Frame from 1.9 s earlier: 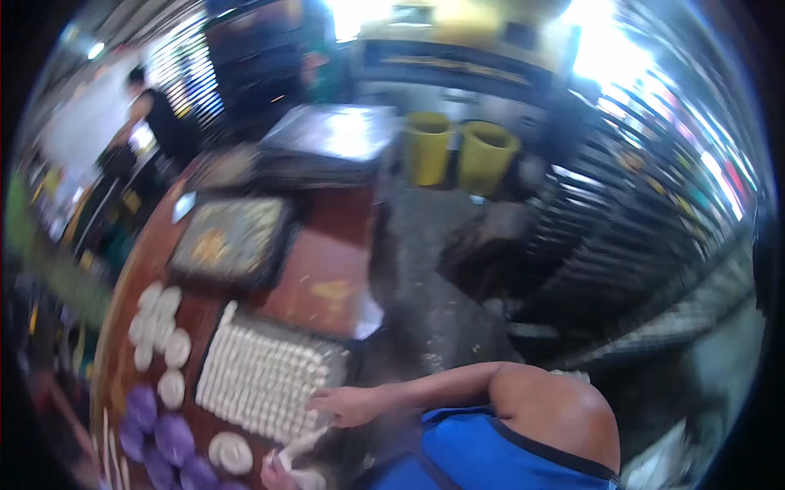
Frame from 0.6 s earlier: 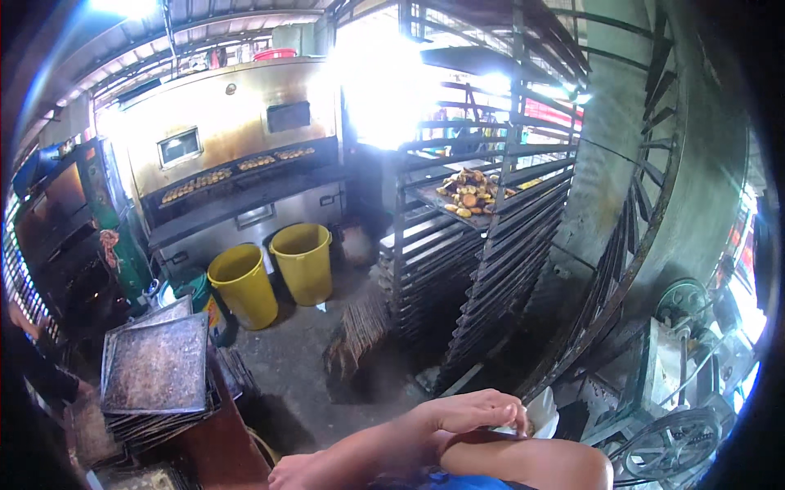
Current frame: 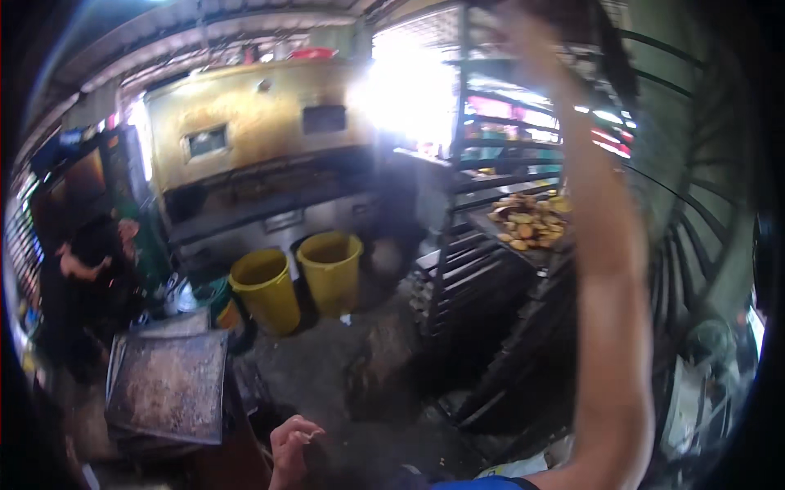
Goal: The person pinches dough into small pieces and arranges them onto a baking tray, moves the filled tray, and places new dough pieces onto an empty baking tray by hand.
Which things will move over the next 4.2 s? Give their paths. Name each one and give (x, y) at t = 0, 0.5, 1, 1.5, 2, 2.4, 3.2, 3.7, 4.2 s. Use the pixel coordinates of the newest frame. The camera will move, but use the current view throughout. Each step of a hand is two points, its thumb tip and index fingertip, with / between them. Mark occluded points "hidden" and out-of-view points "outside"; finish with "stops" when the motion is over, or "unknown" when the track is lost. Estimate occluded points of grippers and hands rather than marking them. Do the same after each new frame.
left hand: (298, 446)/(319, 439) (272, 415)/(290, 413) (278, 438)/(291, 436) (276, 461)/(285, 458) outside outside unknown
right hand: (476, 73)/(477, 68) (521, 104)/(521, 98) (543, 165)/(544, 151) (527, 183)/(529, 163) (371, 191)/(359, 171) (208, 247)/(174, 232) unknown

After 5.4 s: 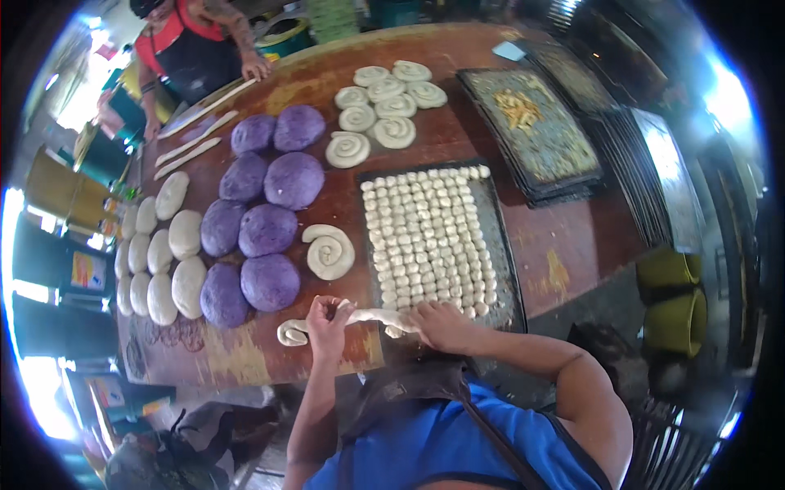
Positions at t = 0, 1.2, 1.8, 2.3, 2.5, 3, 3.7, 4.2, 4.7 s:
long white dough rope: (358, 317) (335, 351) (358, 313) (336, 331) (342, 324) (375, 284) (371, 297) (376, 299) (374, 304)
left hand: (351, 307)/(341, 299) (404, 338)/(410, 330) (395, 283)/(399, 275) (404, 311)/(416, 305) (421, 309)/(425, 320) (402, 268)/(407, 259) (453, 302)/(455, 304) (402, 259)/(411, 257) (437, 289)/(444, 283)
right hand: (418, 338)/(410, 313) (388, 325)/(401, 320) (484, 310)/(496, 295) (399, 326)/(402, 306) (412, 295)/(419, 294) (469, 188)/(471, 173) (446, 275)/(453, 274) (470, 195)/(474, 185) (445, 292)/(445, 273)

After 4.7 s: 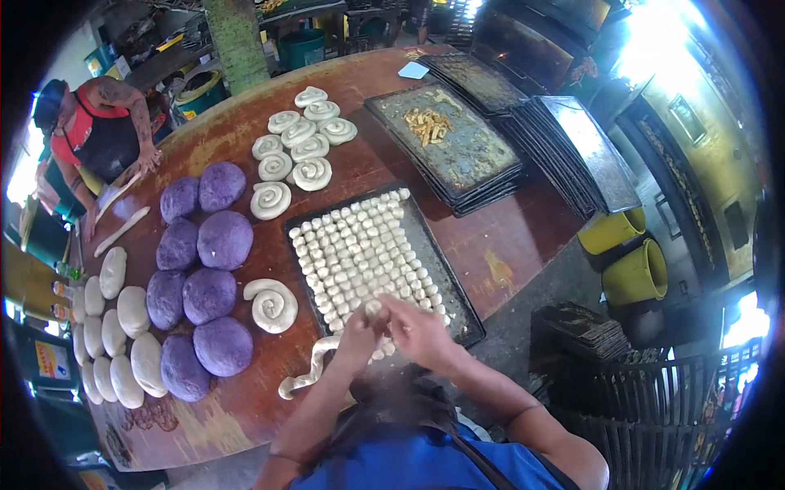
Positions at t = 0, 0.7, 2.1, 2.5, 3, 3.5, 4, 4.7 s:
long white dough rope: (321, 348) (317, 332) (324, 345) (335, 347) (349, 329) (333, 341) (357, 306) (338, 353)
left hand: (380, 317)/(385, 310) (337, 298)/(342, 292) (368, 312)/(359, 285) (395, 318)/(398, 323) (399, 307)/(403, 318) (391, 325)/(392, 312) (357, 291)/(365, 298) (391, 333)/(389, 321)
right hand: (387, 320)/(382, 301) (398, 217)/(400, 212) (395, 293)/(396, 273) (402, 308)/(398, 296) (407, 242)/(411, 236) (389, 321)/(385, 299) (412, 278)/(421, 280) (390, 331)/(383, 311)

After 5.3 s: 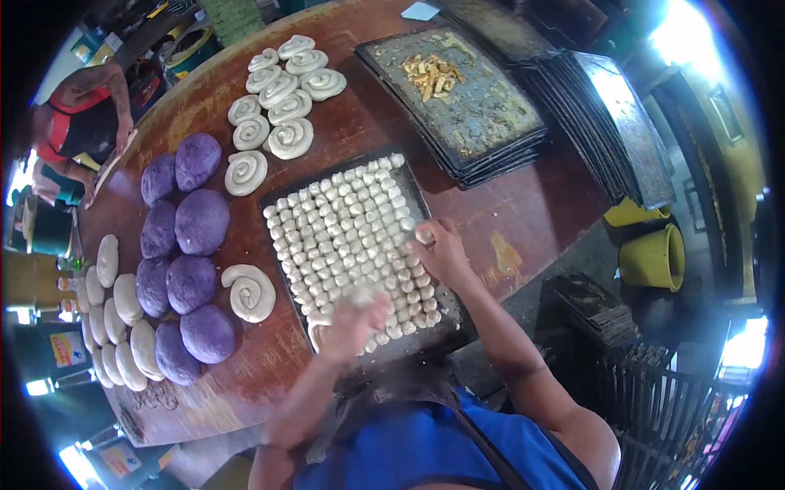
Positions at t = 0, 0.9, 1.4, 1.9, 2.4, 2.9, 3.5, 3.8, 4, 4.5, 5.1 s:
long white dough rope: (329, 321) (329, 343) (366, 323) (333, 366) (362, 337) (366, 307) (386, 331) (383, 338) (365, 343) (394, 336) (369, 328)
left hand: (367, 295)/(368, 315) (394, 324)/(404, 319) (377, 311)/(384, 316) (381, 340)/(398, 335) (395, 330)/(401, 334) (365, 303)/(365, 290) (404, 344)/(416, 338) (388, 314)/(392, 326) (360, 296)/(368, 293) (403, 330)/(413, 335) (368, 311)/(380, 316)
right hand: (417, 244)/(423, 240) (382, 314)/(393, 311) (421, 247)/(422, 235) (377, 361)/(379, 335) (416, 320)/(423, 319) (412, 299)/(421, 277) (398, 332)/(408, 326) (429, 272)/(434, 264) (423, 272)/(431, 257) (398, 344)/(401, 326) (431, 276)/(439, 262)

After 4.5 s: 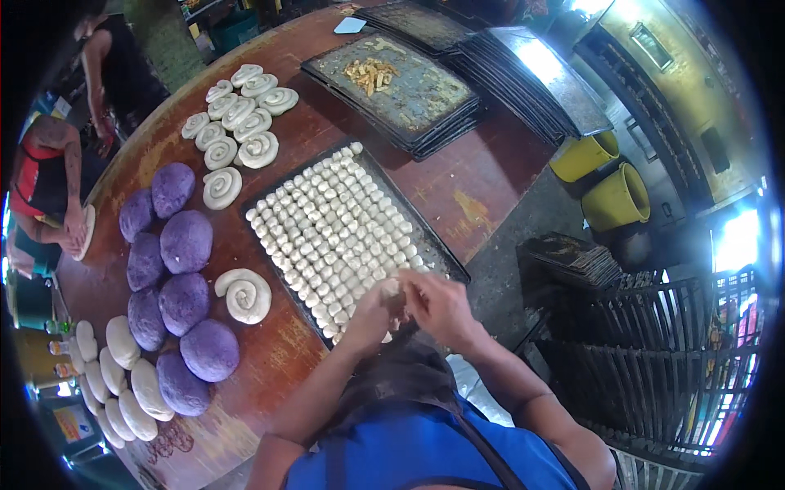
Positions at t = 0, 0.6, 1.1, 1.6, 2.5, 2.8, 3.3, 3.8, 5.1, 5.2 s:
long white dough rope: (389, 294) (364, 295) (385, 300) (348, 286) (417, 316) (370, 308) (402, 294) hidden (373, 271) (319, 276)
left hand: (396, 289)/(406, 294) (359, 279)/(371, 283) (401, 300)/(411, 302) (355, 291)/(362, 297) (421, 305)/(427, 310) (357, 287)/(367, 287) (397, 313)/(392, 294) (422, 319)/(426, 320) (365, 276)/(371, 286) (322, 260)/(334, 271)
right hand: (395, 296)/(393, 277) (408, 243)/(411, 229) (403, 318)/(400, 299) (424, 279)/(424, 273) (421, 298)/(419, 289) (426, 273)/(430, 272) (414, 326)/(412, 309) (411, 299)/(417, 295) (374, 254)/(383, 250) (369, 202)/(376, 199)

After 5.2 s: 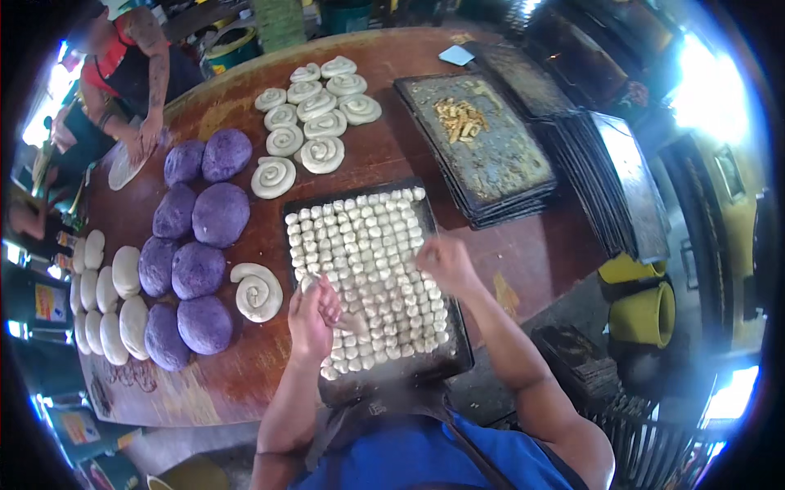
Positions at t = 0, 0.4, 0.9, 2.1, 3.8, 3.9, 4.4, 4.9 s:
long white dough rope: (334, 314) (345, 308) (392, 317) (396, 318) (321, 283) (342, 298) (290, 332) (271, 336)
left hand: (342, 300)/(349, 314) (340, 301)/(338, 291) (399, 323)/(411, 324) (400, 315)/(411, 317) (305, 265)/(317, 273) (343, 294)/(353, 300) (294, 329)/(306, 331) (274, 337)/(282, 338)
right hand: (409, 257)/(417, 255) (402, 232)/(411, 206) (396, 323)/(403, 305) (411, 329)/(408, 310) (423, 280)/(432, 279) (425, 245)/(430, 243) (440, 288)/(445, 274) (392, 230)/(398, 213)

